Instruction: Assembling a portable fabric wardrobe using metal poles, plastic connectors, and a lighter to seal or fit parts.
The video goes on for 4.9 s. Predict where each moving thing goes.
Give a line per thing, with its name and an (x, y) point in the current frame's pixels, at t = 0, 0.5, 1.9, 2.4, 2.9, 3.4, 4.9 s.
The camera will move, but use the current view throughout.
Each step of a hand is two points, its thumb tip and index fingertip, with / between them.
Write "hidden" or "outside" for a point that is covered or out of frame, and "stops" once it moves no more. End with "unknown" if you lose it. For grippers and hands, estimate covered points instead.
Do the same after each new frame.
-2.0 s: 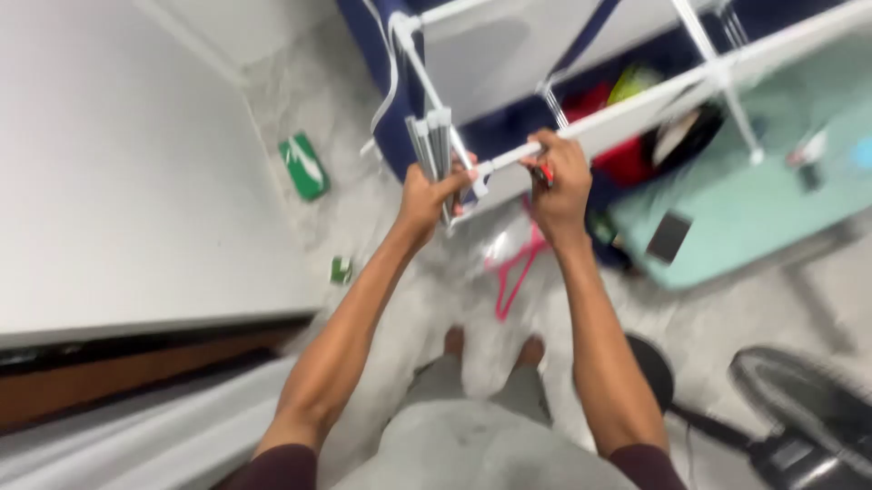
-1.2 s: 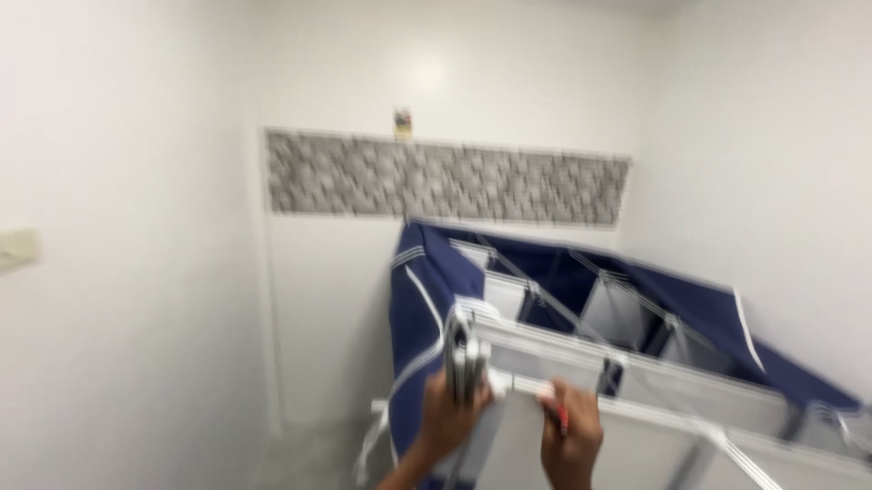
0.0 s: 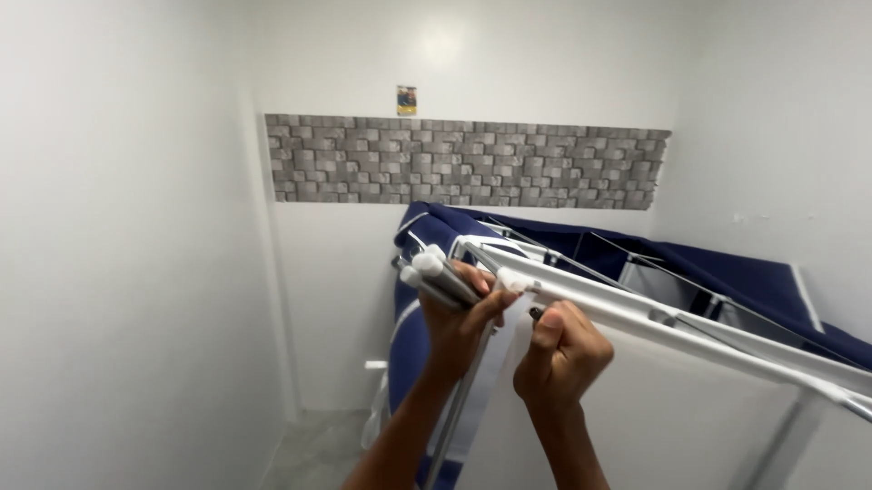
red lighter: (541, 318) (538, 319) (524, 326) (523, 326) (526, 324) (525, 331) (615, 330)
bundle of short metal poles: (444, 283) (441, 283) (437, 286) (435, 285) (434, 283) (430, 284) (421, 295)
left hand: (509, 293)/(483, 287) (500, 291)/(483, 292) (493, 295)/(474, 295) (493, 294)/(473, 292) (490, 292)/(474, 291) (488, 284)/(471, 290) (481, 286)/(463, 288)
right hand: (549, 308)/(546, 343) (550, 313)/(537, 343) (529, 318)/(521, 329) (529, 315)/(525, 333) (532, 317)/(526, 327) (532, 321)/(525, 343) (562, 301)/(580, 327)

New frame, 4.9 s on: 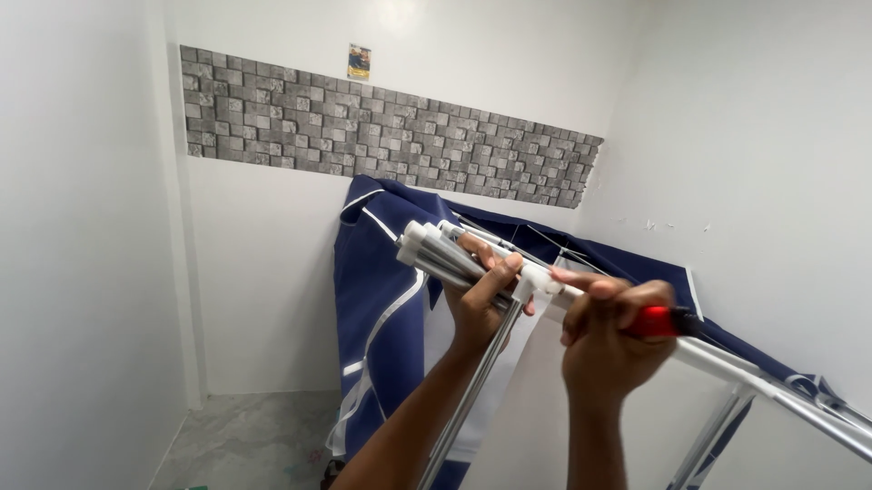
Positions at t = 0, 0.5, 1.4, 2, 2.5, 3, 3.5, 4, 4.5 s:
red lighter: (659, 321) (717, 365) (582, 352) (629, 384) (592, 333) (584, 338) (598, 337) (666, 365) (587, 383)
right hand: (604, 285)/(620, 313) (642, 324)/(670, 360) (528, 281)/(551, 336) (585, 315)/(595, 371) (529, 298)/(566, 324) (524, 300)/(566, 330) (540, 284)/(567, 323) (609, 307)/(636, 349) (549, 320)/(554, 368)

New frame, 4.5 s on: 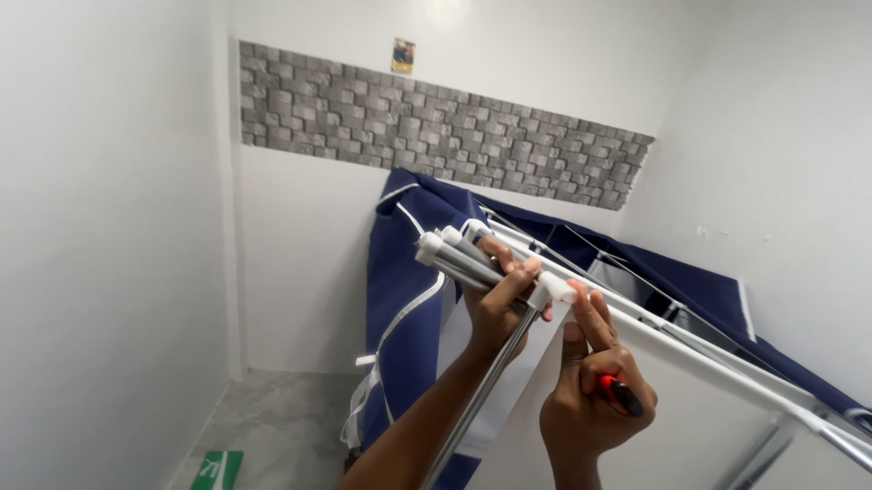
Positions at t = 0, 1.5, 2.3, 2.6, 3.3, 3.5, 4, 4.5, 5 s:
red lighter: (614, 392) (578, 357) (585, 412) (600, 417) (523, 240) (451, 242) (513, 195) (700, 377) (651, 406)
bundle of short metal poles: (463, 264) (432, 279) (472, 293) (475, 293) (462, 287) (452, 291) (448, 279) (466, 308) (483, 314)
short metal pole with white cap: hidden hidden hidden hidden hidden hidden (484, 268) (618, 310) (617, 332)
left hand: (532, 266)/(512, 263) (495, 283)/(489, 289) (530, 298)/(527, 306) (530, 302)/(520, 302) (523, 299)/(508, 282) (502, 293)/(491, 277) (472, 271)/(483, 287) (483, 293)/(509, 302) (481, 285)/(493, 306)
right hand: (574, 322)/(578, 373) (516, 311)/(543, 343) (568, 332)/(577, 383) (565, 338)/(578, 389) (491, 268)/(474, 238) (445, 267)/(435, 259) (473, 226)/(469, 212) (659, 310)/(657, 351) (643, 342)/(634, 380)

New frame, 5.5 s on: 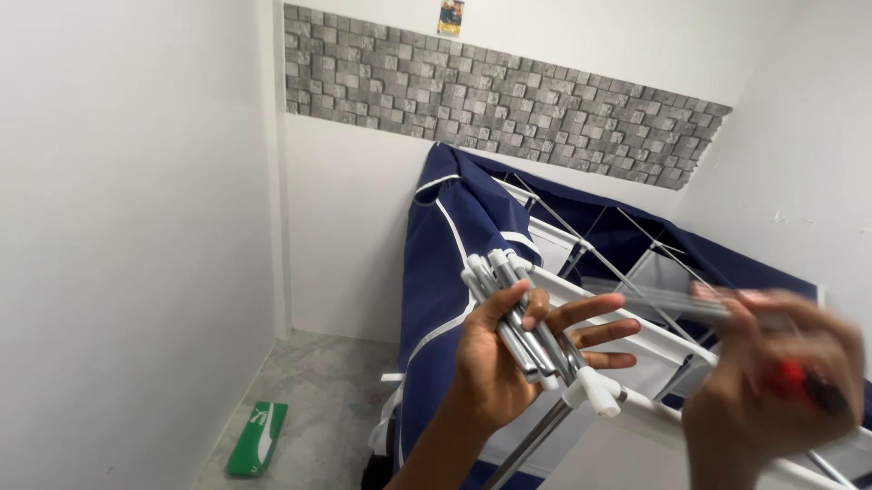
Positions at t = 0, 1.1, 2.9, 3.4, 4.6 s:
red lighter: (798, 381) (464, 272) outside (790, 420) (625, 460)
bundle of short metal poles: (514, 316) (470, 264) (526, 260) (541, 237) (541, 247)
short metal pole with white cap: (674, 304) hidden outside (731, 399) (608, 407)
left hand: (517, 276)/(519, 328) (565, 335)/(545, 296) (513, 220)/(543, 233) (527, 202)/(544, 229) (526, 212)/(546, 238)
right hand: (758, 308)/(759, 349) (524, 291)/(524, 298) outside (653, 353)/(697, 382) (596, 371)/(618, 426)

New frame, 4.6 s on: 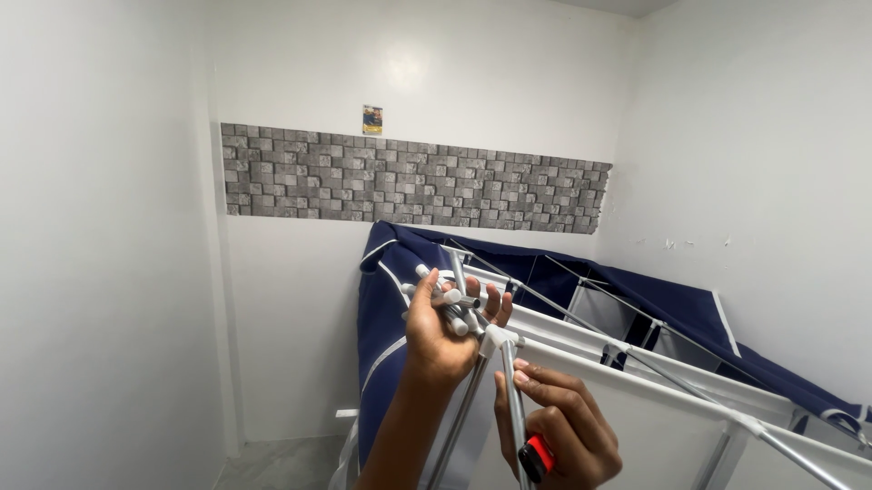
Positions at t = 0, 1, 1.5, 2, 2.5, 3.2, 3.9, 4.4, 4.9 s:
red lighter: (537, 457) (644, 399) (625, 366) (617, 361) (615, 399) (607, 415) (668, 437) (636, 413) (678, 454)
bundle of short metal poles: (448, 298) (445, 303) (449, 310) (445, 313) (445, 313) (448, 314) (449, 318) (450, 325) (449, 330)
short metal pole with white cap: (516, 415) (608, 403) (599, 373) (592, 373) (582, 399) (580, 413) (573, 404) (558, 406) (575, 421)
left hand: (432, 272)/(450, 290) (428, 277)/(447, 292) (431, 282)/(450, 299) (428, 283)/(446, 304) (427, 284)/(446, 303) (430, 286)/(450, 304) (428, 287)/(449, 308) (433, 296)/(450, 320) (434, 297)/(448, 321)
right hand: (504, 388)/(526, 428) (549, 370)/(586, 398) (537, 363)/(579, 374) (526, 366)/(574, 380) (518, 370)/(558, 386) (518, 370)/(555, 391) (608, 389)/(595, 415) (574, 364)/(569, 403) (621, 402)/(599, 438)

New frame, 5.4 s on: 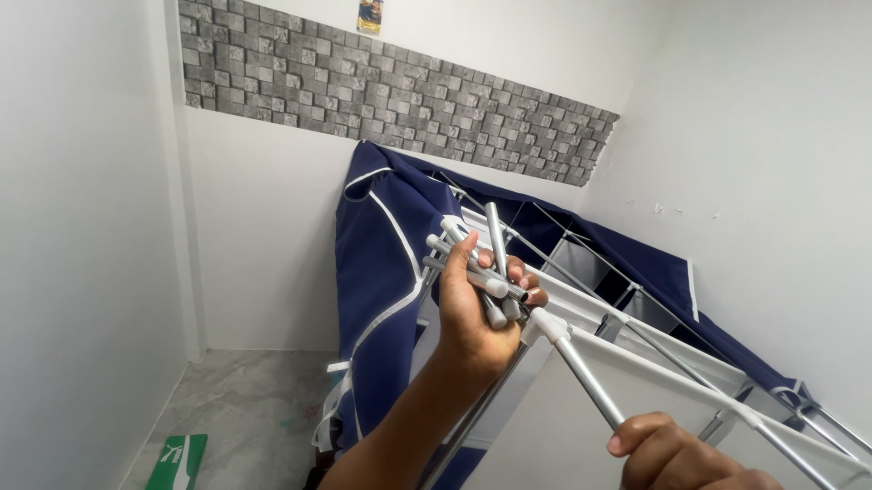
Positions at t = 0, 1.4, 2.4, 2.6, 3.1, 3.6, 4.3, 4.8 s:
red lighter: hidden (573, 379) (578, 396) (592, 401) (594, 401) (595, 387) (585, 368) (579, 374)
short metal pole with white cap: (604, 404) (643, 334) (645, 338) (653, 338) (653, 328) (658, 304) (645, 275) (631, 294)
right hand: (690, 479)/outside (539, 339)/(552, 311) (548, 337)/(573, 324) (561, 340)/(573, 321) (560, 335)/(571, 319) (563, 336)/(552, 321) (557, 329)/(534, 319) (545, 327)/(542, 311)

